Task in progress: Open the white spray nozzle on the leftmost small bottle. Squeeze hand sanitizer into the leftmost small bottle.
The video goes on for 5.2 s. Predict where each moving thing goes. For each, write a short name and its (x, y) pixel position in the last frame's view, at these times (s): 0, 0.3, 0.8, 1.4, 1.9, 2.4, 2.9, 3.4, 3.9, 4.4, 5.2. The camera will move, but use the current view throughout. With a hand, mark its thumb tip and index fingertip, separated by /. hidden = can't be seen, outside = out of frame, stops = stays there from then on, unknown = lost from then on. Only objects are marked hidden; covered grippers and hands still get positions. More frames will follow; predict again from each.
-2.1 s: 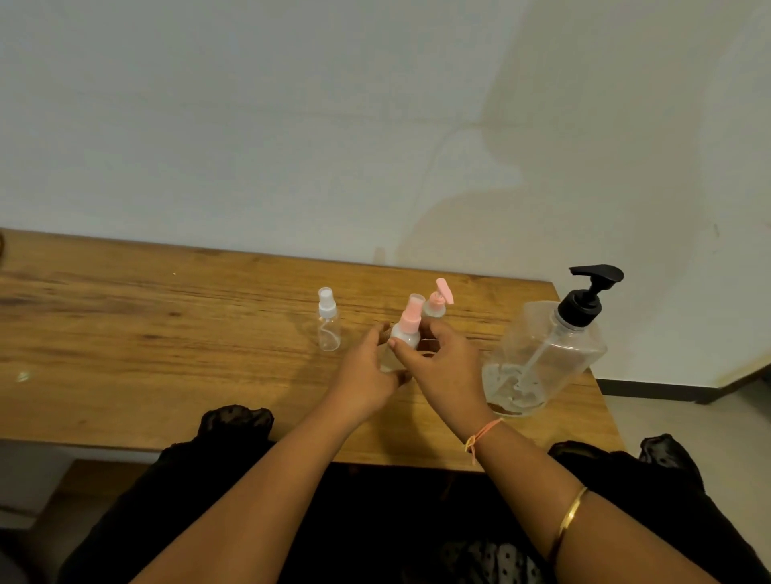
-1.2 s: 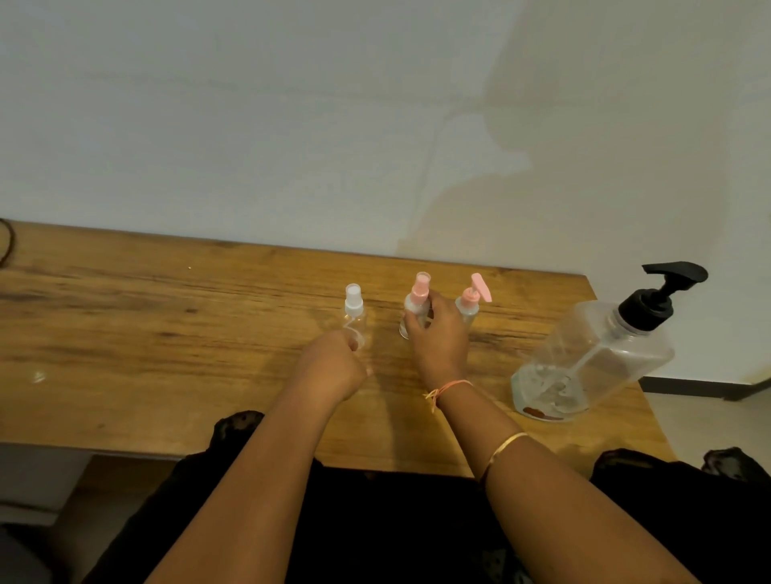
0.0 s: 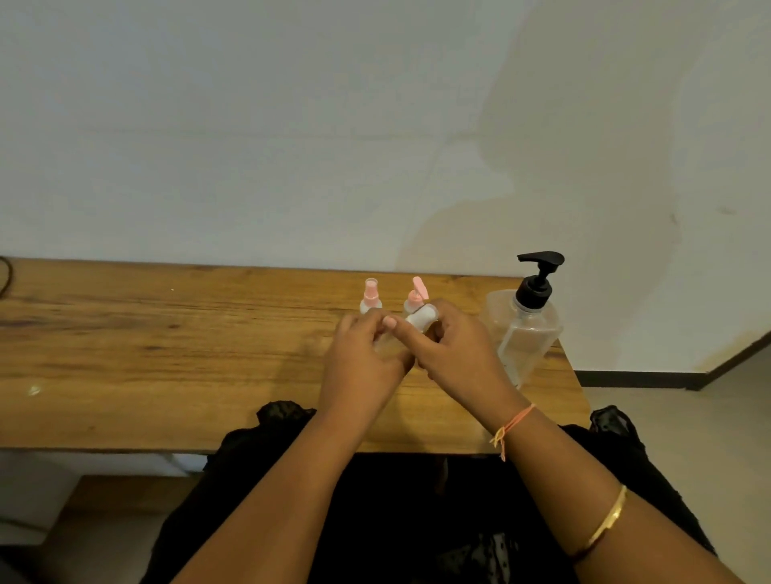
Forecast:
small clear bottle: (393, 338) (394, 329) (378, 331) (382, 332) (381, 331) (377, 334) (370, 337) (327, 331) (352, 342) (375, 335) (473, 282)
white spray nozzle with tube: (422, 318) (429, 317) (408, 321) (421, 323) (420, 326) (415, 327) (415, 327) (424, 353) (420, 377) (431, 382) (431, 382)
left hand: (419, 344)/(406, 317) (417, 338)/(411, 322) (408, 344)/(401, 320) (401, 343)/(398, 315) (400, 344)/(400, 319) (399, 341)/(397, 315) (381, 343)/(382, 319) (323, 336)/(323, 318) (361, 354)/(351, 333) (390, 343)/(377, 327) (509, 299)/(498, 252)
right hand: (384, 314)/(406, 323) (402, 310)/(417, 314) (396, 332)/(389, 310) (394, 320)/(408, 320) (387, 321)/(402, 315) (382, 330)/(397, 297) (402, 328)/(405, 317) (413, 346)/(424, 340) (413, 376)/(427, 375) (432, 320)/(438, 325) (560, 184)/(523, 229)

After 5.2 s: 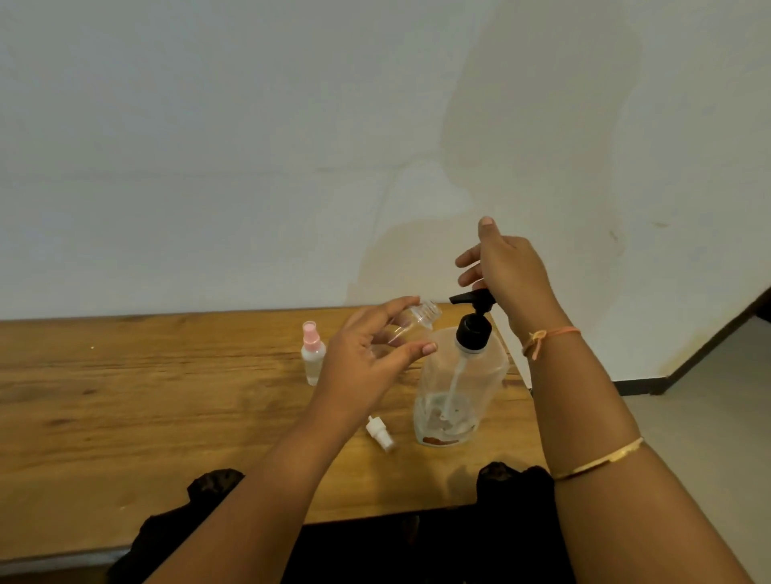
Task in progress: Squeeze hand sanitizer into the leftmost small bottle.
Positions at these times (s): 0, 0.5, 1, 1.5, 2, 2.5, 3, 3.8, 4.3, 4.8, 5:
left hand: (440, 345)/(426, 293) (444, 340)/(430, 274) (432, 335)/(421, 287) (441, 332)/(433, 285) (440, 334)/(433, 287) (438, 338)/(431, 292) stops
right hand: (487, 216)/(456, 263) (453, 249)/(457, 272) (445, 231)/(446, 254) (451, 239)/(451, 266) (444, 258)/(438, 282) (444, 263)/(437, 287) (444, 267)/(437, 288) (453, 237)/(448, 264) (447, 254)/(444, 277) (437, 266)/(439, 286) (440, 242)/(439, 262)

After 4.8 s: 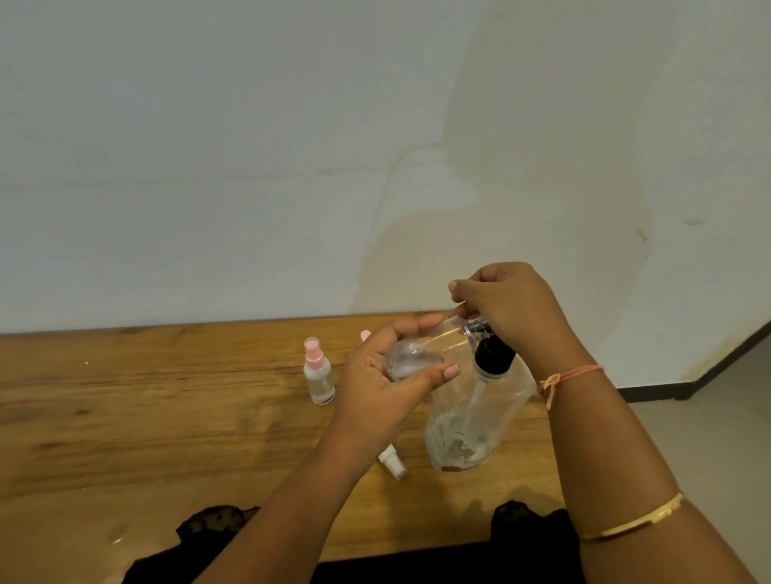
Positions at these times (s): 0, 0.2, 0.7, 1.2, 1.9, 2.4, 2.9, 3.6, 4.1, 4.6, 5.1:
right hand: (453, 279)/(455, 300) (457, 252)/(456, 274) (460, 254)/(453, 275) (458, 268)/(455, 290) (455, 258)/(446, 281) (456, 256)/(446, 280) (456, 260)/(446, 284) (456, 261)/(445, 287) (456, 256)/(445, 281) (461, 254)/(448, 278) (462, 269)/(452, 286)

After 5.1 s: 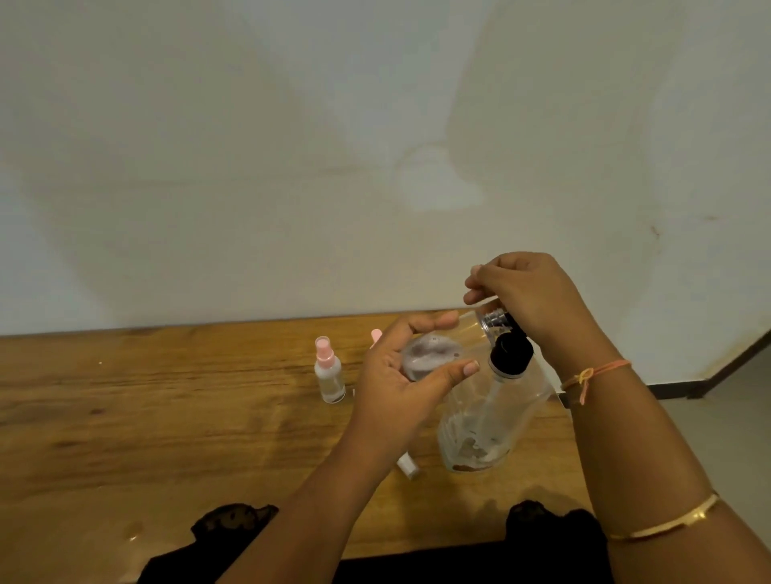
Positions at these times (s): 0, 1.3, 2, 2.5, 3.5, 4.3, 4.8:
right hand: (475, 266)/(464, 284) (480, 249)/(478, 277) (472, 264)/(465, 293) (477, 242)/(476, 274) (478, 224)/(477, 271) (464, 250)/(467, 301) (468, 238)/(468, 287)

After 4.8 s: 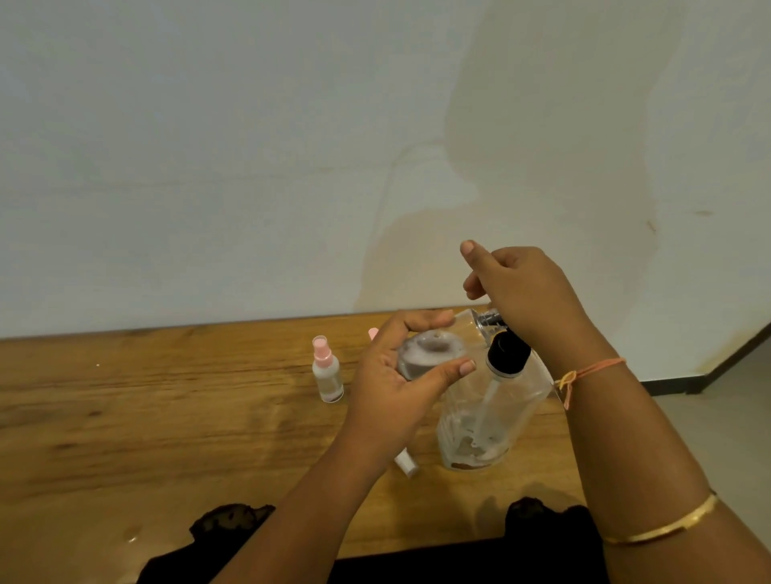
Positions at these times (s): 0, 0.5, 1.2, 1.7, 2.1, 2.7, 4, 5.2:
right hand: (465, 234)/(465, 284) (463, 232)/(462, 280) (458, 264)/(459, 300) (461, 256)/(460, 287) (467, 238)/(461, 267) (467, 236)/(461, 266) (454, 263)/(450, 295) (452, 271)/(454, 306)

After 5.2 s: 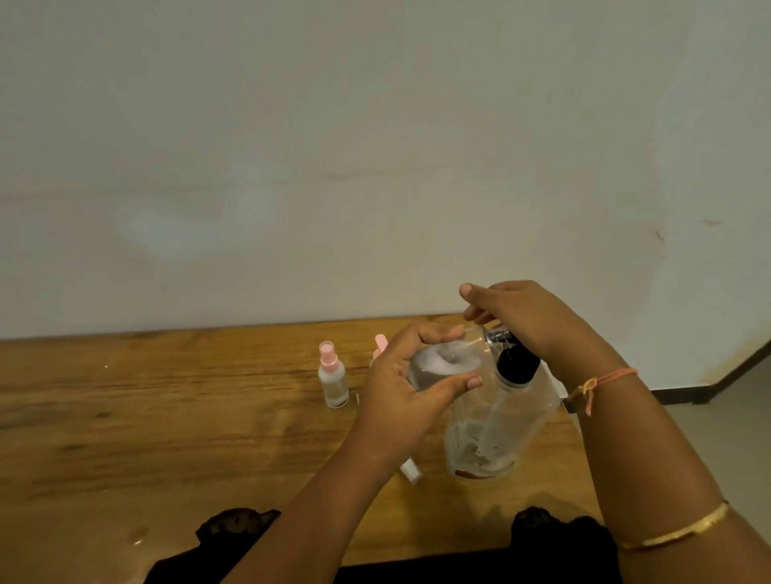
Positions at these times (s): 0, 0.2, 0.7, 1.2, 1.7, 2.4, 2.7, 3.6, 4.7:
right hand: (459, 281)/(460, 315) (466, 261)/(461, 297) (462, 271)/(461, 309) (474, 267)/(465, 301) (467, 278)/(462, 311) (470, 255)/(463, 288) (463, 269)/(459, 302) (476, 243)/(467, 276) (470, 270)/(463, 296)

